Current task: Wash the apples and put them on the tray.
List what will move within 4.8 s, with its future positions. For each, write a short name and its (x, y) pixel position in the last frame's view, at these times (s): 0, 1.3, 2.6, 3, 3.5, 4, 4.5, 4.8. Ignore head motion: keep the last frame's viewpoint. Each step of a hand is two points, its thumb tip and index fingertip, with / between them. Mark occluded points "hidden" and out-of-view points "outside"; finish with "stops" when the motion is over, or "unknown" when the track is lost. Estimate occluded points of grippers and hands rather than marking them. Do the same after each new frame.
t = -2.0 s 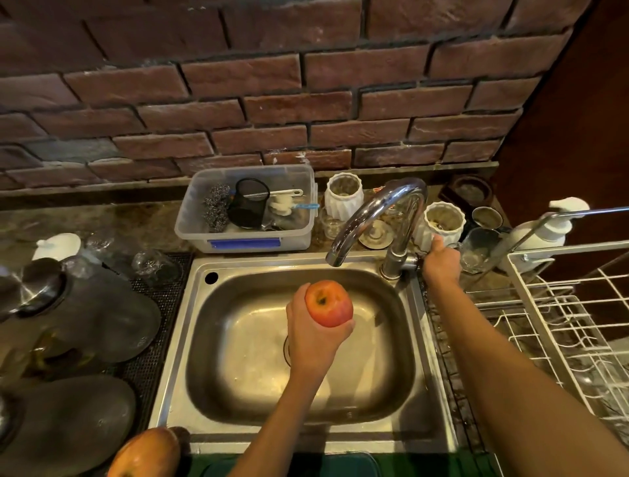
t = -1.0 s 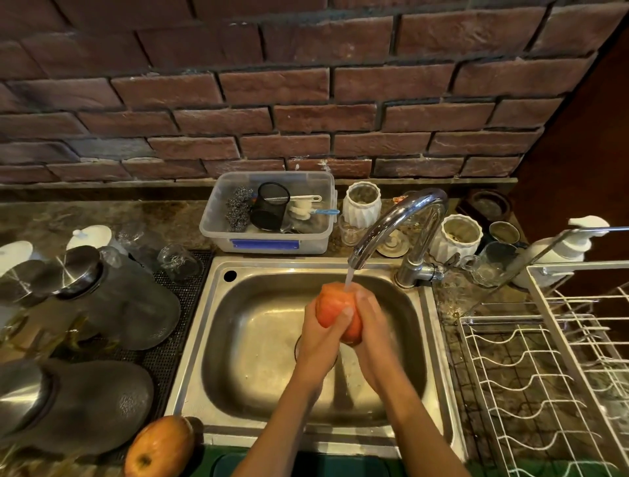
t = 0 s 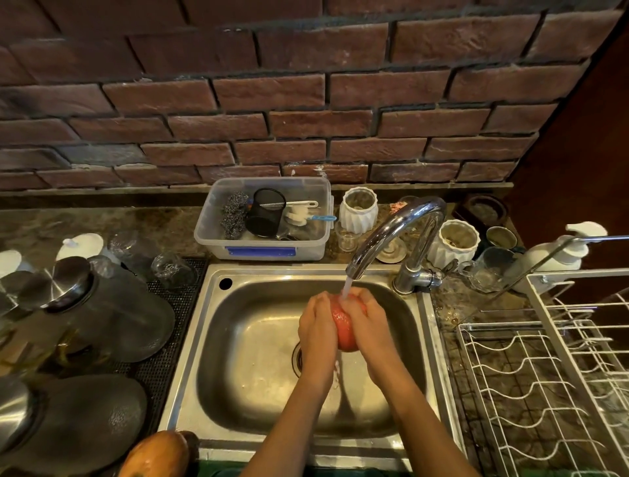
red apple: (344, 322) (337, 309) (331, 317) (343, 313) (336, 311) (342, 320) stops
left hand: (325, 294)/(333, 289) (322, 292)/(331, 296) (317, 292)/(319, 294) (331, 280)/(335, 279) (319, 287)/(335, 286) (331, 289)/(339, 289) (323, 291)/(333, 291) (325, 290)/(334, 295)
right hand: (339, 294)/(337, 288) (329, 294)/(331, 282) (330, 292)/(327, 287) (336, 278)/(329, 287) (346, 276)/(333, 296) (343, 290)/(331, 298) stops

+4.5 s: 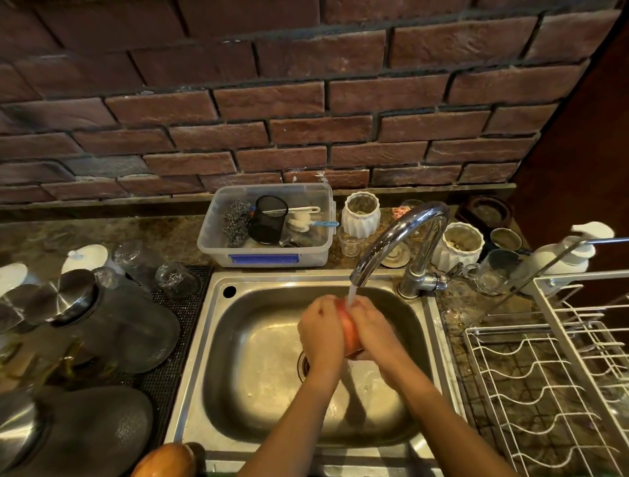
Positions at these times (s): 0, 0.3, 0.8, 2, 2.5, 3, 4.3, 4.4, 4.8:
red apple: (347, 328) (346, 326) (348, 326) (349, 360) (286, 464) outside outside stops
orange-red apple: (165, 463) (165, 463) (165, 463) (165, 463) (165, 463) (165, 463) (175, 457) (178, 451) (202, 417)
left hand: (328, 298)/(338, 298) (330, 297)/(339, 301) (374, 359)/(336, 291) (379, 381)/(337, 331) outside/(274, 424) outside outside/(107, 476) outside/(118, 464) (224, 447)/(163, 420)
right hand: (348, 297)/(339, 295) (350, 299)/(340, 290) (355, 304)/(343, 316) outside/(439, 466) outside/(445, 444) outside/(445, 443) outside/(430, 441) outside/(430, 442) outside/(432, 445)

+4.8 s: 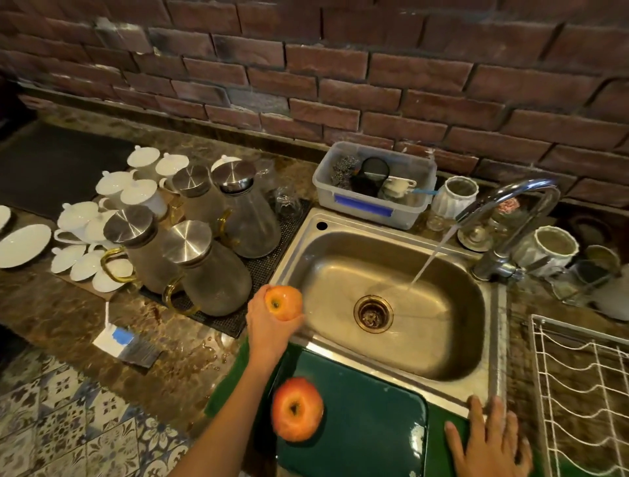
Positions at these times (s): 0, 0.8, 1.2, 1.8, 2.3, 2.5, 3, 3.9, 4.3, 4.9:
orange-red apple: (283, 303) (424, 263) (430, 274) (425, 272) (425, 267) (429, 269) (420, 276) (420, 276) (424, 275) (415, 268)
left hand: (306, 318)/(269, 284) (453, 272)/(428, 238) (440, 247)/(427, 255) (424, 236)/(431, 240) (423, 230)/(433, 232) (432, 230)/(440, 232) (426, 236)/(420, 238) (433, 235)/(427, 235) (444, 236)/(432, 237) (449, 270)/(421, 238)
right hand: (440, 409)/(469, 389) (454, 333)/(466, 316) (448, 246)/(444, 242) (434, 242)/(441, 239) (447, 239)/(440, 238) (451, 240)/(444, 238) (444, 241)/(435, 242) (442, 244)/(434, 254) (457, 247)/(439, 256) (453, 251)/(428, 266)

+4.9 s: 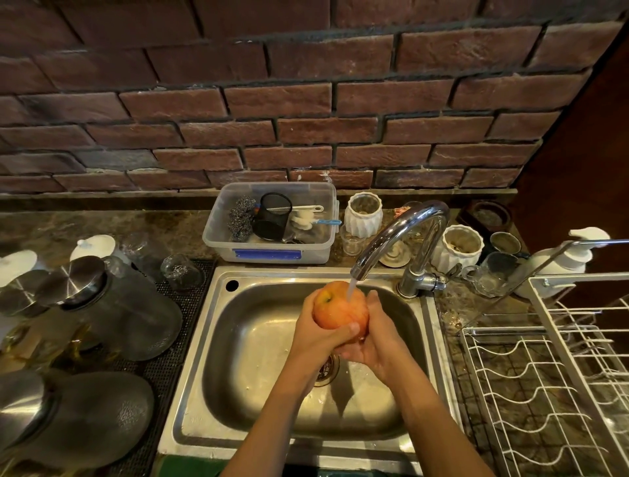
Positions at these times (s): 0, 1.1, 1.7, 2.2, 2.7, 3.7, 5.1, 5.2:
orange-red apple: (340, 310) (339, 328) outside outside outside outside stops
left hand: (364, 327)/(331, 287) (369, 361)/(327, 312) outside/(335, 459) outside outside (255, 443)/(249, 414) (256, 441)/(252, 420) (256, 441)/(253, 421)
right hand: (367, 292)/(349, 310) (410, 474)/(421, 451) outside/(424, 440) outside/(424, 439) outside/(424, 442) outside/(421, 434) (455, 267)/(447, 273) (454, 268)/(448, 273)

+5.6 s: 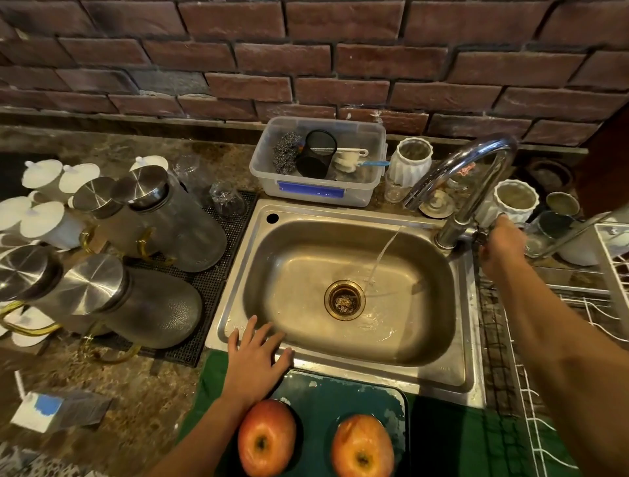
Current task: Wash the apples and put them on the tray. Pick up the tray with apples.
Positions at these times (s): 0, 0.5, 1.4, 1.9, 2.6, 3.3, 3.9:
red apple: (266, 438) (266, 438) (266, 438) (267, 437) (271, 383) (323, 236) outside
orange-red apple: (362, 447) (362, 447) (362, 447) (363, 447) (374, 396) (511, 255) outside
dark green tray: (322, 429) (322, 429) (325, 430) (325, 431) (328, 384) (407, 262) outside
left hand: (289, 349)/(285, 337) (284, 347)/(281, 333) (254, 413)/(249, 403) (262, 446)/(251, 411) (265, 382)/(252, 366) (308, 210)/(283, 219) outside/(558, 226)
right hand: (495, 216)/(487, 219) (474, 247)/(467, 245) (382, 438)/(399, 431) (366, 453)/(394, 433) (381, 397)/(401, 391) (565, 227)/(559, 240) outside

